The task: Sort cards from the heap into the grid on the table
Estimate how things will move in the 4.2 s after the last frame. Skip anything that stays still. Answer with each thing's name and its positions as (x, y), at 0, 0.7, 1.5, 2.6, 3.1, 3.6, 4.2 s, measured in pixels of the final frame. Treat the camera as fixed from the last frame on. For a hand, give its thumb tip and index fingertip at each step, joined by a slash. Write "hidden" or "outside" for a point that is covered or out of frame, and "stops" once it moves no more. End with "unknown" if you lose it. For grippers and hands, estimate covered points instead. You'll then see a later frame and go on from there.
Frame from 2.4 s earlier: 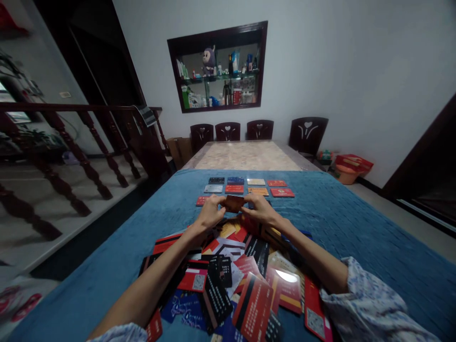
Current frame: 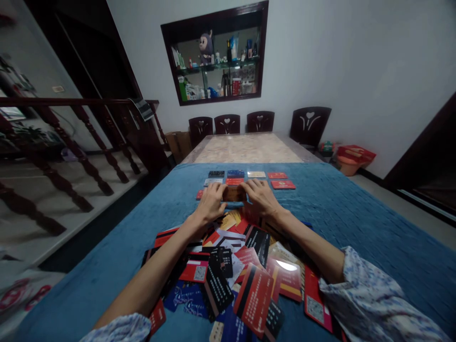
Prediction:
left hand: (224, 204)/(228, 189) (224, 200)/(225, 196) (222, 203)/(223, 200) (221, 203)/(223, 199) (223, 202)/(224, 199) (232, 199)/(234, 196) (242, 215)/(253, 214)
right hand: (245, 197)/(240, 188) (240, 198)/(240, 193) (241, 203)/(240, 199) (241, 203)/(240, 201) (241, 202)/(239, 200) (248, 196)/(246, 191) (261, 208)/(259, 209)

